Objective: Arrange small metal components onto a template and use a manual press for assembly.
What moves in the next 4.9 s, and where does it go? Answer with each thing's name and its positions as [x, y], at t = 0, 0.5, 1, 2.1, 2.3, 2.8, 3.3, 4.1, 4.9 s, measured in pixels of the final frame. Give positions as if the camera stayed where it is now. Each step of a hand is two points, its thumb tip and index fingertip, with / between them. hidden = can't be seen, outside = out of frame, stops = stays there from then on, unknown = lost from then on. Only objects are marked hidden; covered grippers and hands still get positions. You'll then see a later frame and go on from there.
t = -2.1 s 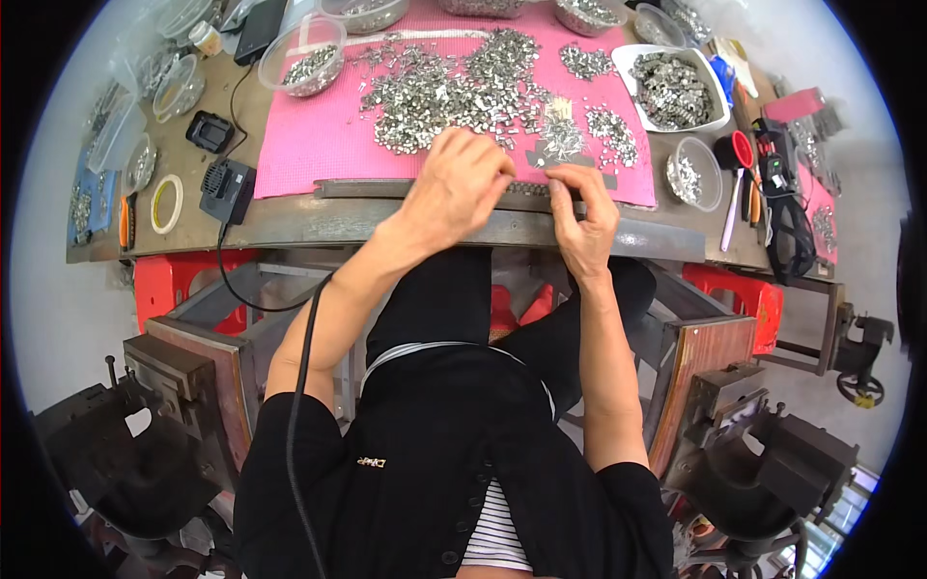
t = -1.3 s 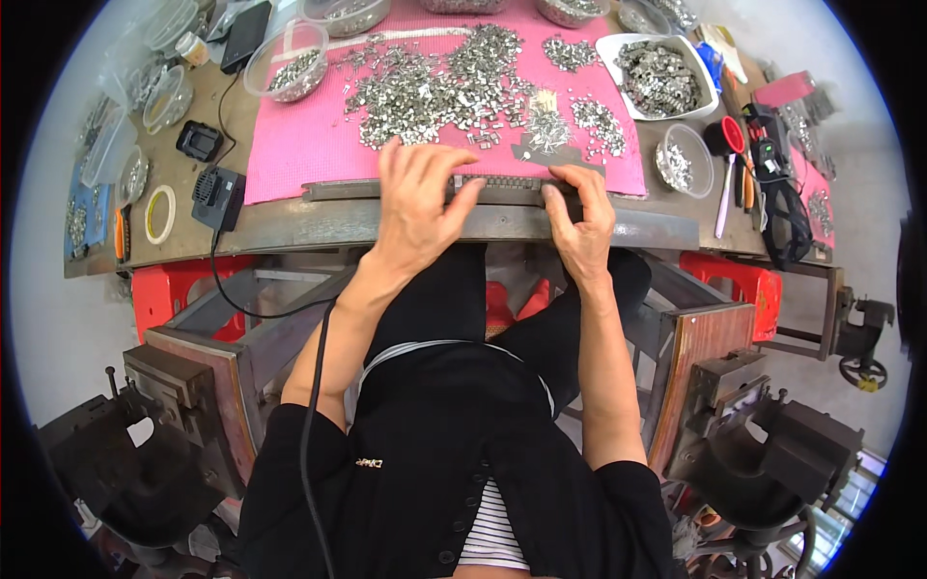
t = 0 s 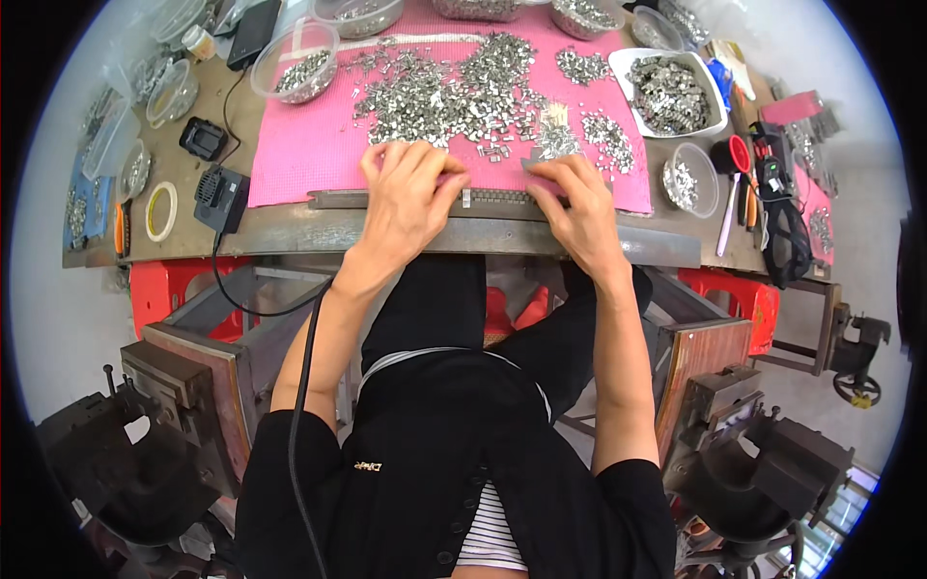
left hand: [465, 180]/[455, 174] [486, 158]/[480, 151] [468, 199]/[463, 183] [454, 159]/[483, 121] [452, 161]/[468, 138] [474, 155]/[465, 144] [474, 151]/[464, 143] [470, 156]/[462, 154] [470, 171]/[466, 165]
right hand: [531, 190]/[536, 171] [502, 153]/[504, 145] [491, 193]/[496, 185] [531, 148]/[527, 137] [512, 154]/[502, 139] [516, 161]/[513, 146] [499, 152]/[507, 147] [515, 163]/[516, 155] [512, 165]/[513, 157]

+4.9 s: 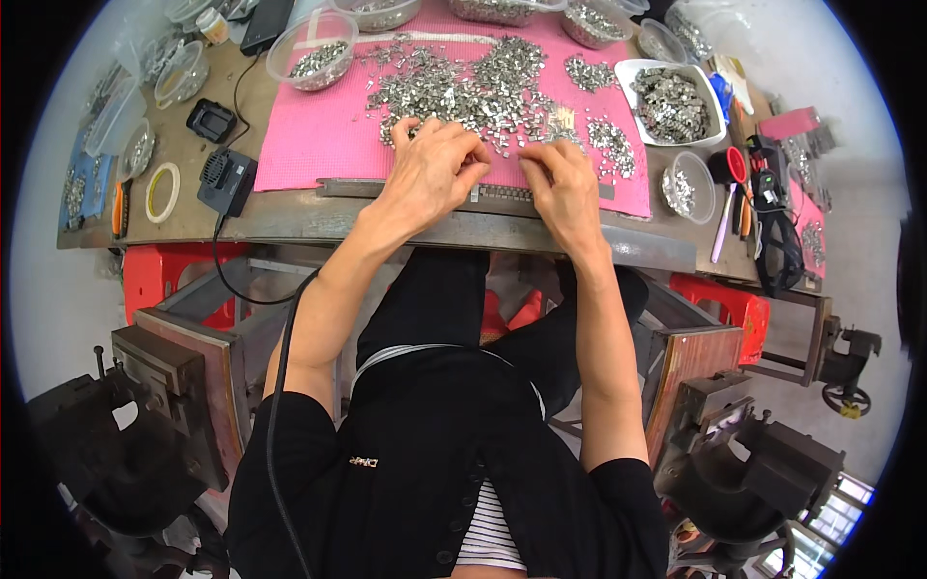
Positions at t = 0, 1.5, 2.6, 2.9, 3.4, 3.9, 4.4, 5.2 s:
left hand: [480, 168]/[476, 162] [467, 145]/[461, 140] [472, 144]/[467, 138] [476, 145]/[469, 139] [510, 192]/[507, 181] [498, 158]/[494, 153] [501, 151]/[496, 144] [523, 199]/[524, 186]
right hand: [521, 164]/[521, 157] [516, 157]/[523, 152] [516, 163]/[516, 156] [517, 162]/[518, 155] [532, 195]/[537, 188] [537, 163]/[535, 154] [522, 140]/[524, 132] [544, 162]/[541, 153]

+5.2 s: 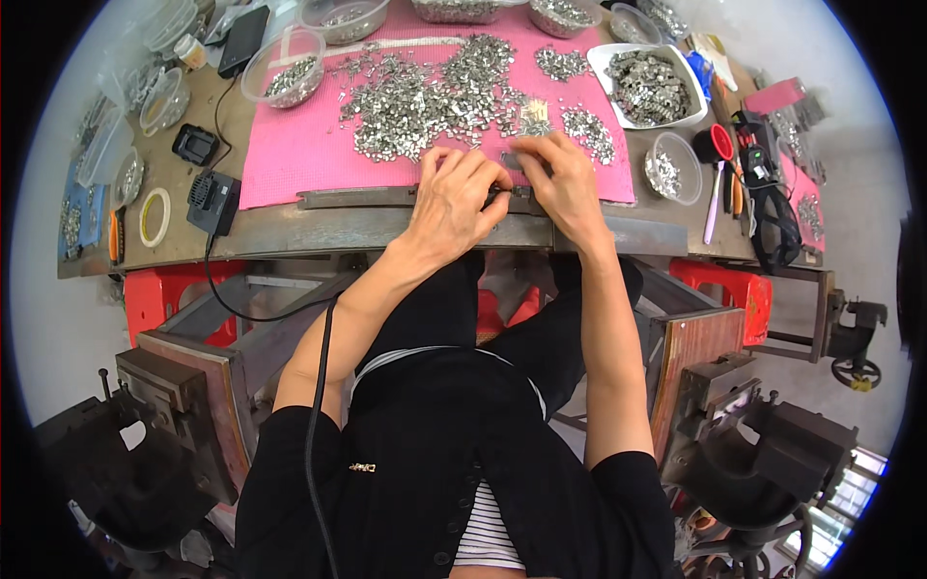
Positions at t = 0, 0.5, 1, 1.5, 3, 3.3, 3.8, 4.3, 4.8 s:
long slotted metal template: [516, 200] [516, 200] [516, 200] [472, 195] [538, 209] [526, 201] [494, 199] [441, 200] [431, 200]
left hand: [502, 195]/[501, 182] [487, 191]/[488, 184] [489, 189]/[487, 181] [353, 206]/[336, 180] [481, 208]/[488, 187] [497, 210]/[504, 176] [481, 213]/[480, 172] [447, 214]/[434, 167] [447, 213]/[439, 171]
right hand: [521, 156]/[518, 148] [502, 136]/[504, 129] [524, 195]/[531, 188] [523, 194]/[529, 186] [529, 219]/[532, 212] [545, 206]/[546, 202] [523, 173]/[529, 165] [471, 198]/[475, 189] [463, 201]/[463, 194]

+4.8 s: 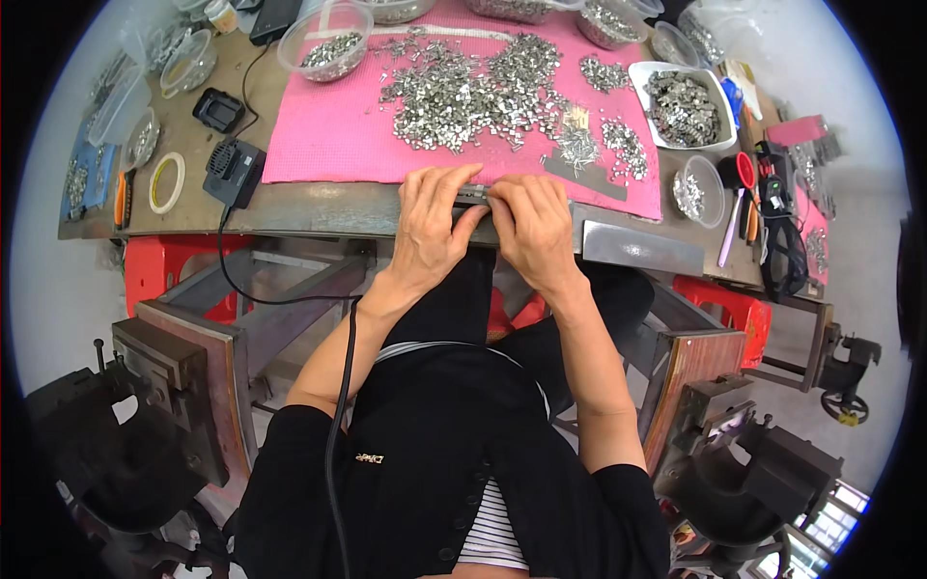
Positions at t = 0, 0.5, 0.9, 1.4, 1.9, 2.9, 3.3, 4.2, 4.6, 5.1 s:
long slotted metal template: [474, 195] [497, 200] stops
left hand: [478, 209]/[476, 166] [512, 147]/[502, 140] [497, 139]/[495, 137] [489, 145]/[495, 141] [490, 144]/[487, 138] [486, 201]/[488, 192] [465, 141]/[467, 133] [476, 144]/[478, 138] [478, 148]/[475, 140] [505, 194]/[505, 184]
right hand: [496, 199]/[498, 192] [539, 156]/[544, 147] [533, 160]/[538, 154] [524, 177]/[529, 169] [510, 196]/[514, 191] [514, 147]/[519, 141] [522, 166]/[525, 159] [515, 200]/[518, 195] [502, 136]/[519, 135] [533, 176]/[538, 173]

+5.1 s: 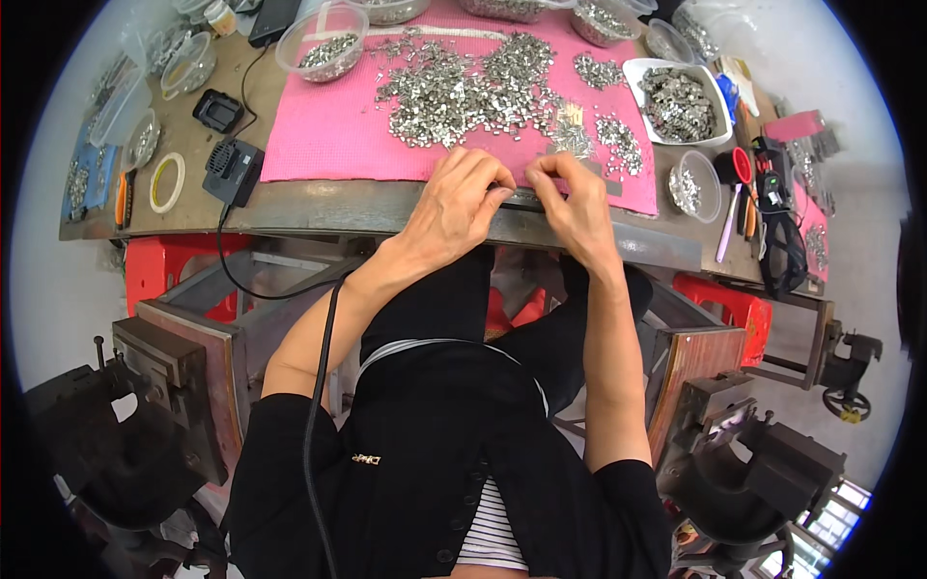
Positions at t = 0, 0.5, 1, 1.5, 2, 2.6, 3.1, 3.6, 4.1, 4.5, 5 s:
left hand: [502, 190]/[502, 181] [505, 195]/[504, 187] [501, 200]/[504, 187] [442, 150]/[433, 147] [459, 151]/[449, 143] [470, 157]/[471, 152] [514, 194]/[516, 187] [518, 201]/[523, 191] [506, 206]/[508, 173] [505, 206]/[505, 178] [506, 205]/[505, 181]
right hand: [530, 173]/[536, 170] [525, 195]/[531, 190] [528, 195]/[531, 189] [524, 196]/[527, 191] [498, 88]/[496, 80] [457, 63]/[465, 57] [464, 58]/[466, 50] [507, 110]/[509, 105] [536, 164]/[534, 152] [523, 156]/[526, 149] [529, 156]/[535, 150]

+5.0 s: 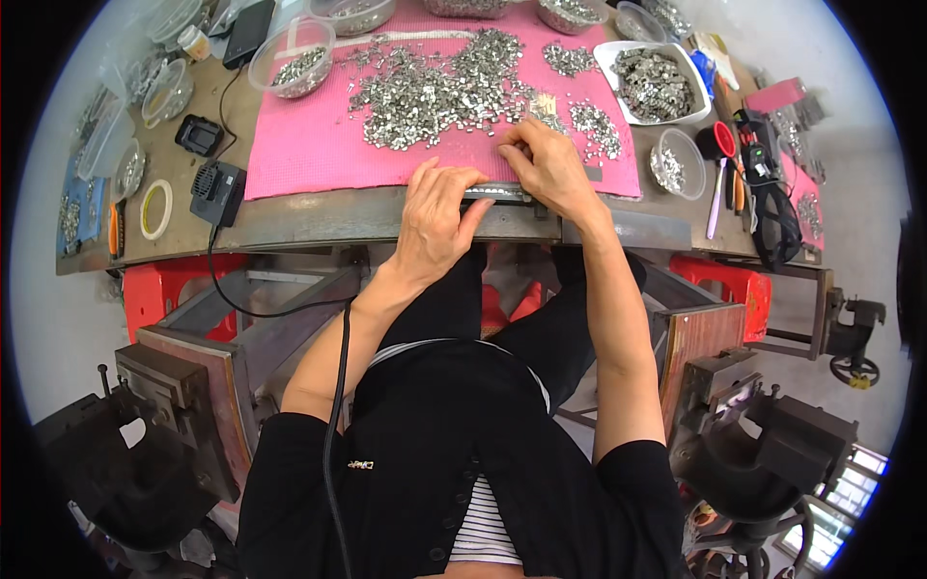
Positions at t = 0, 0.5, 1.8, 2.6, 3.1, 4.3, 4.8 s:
left hand: [484, 201]/[480, 177] [482, 200]/[478, 176] [489, 49]/[485, 47] [477, 157]/[476, 151] [475, 155]/[474, 148] [496, 189]/[498, 179] [497, 200]/[501, 174]
right hand: [504, 150]/[509, 143] [512, 156]/[519, 153] [522, 103]/[526, 101] [530, 156]/[535, 151] [520, 189]/[524, 184] stops

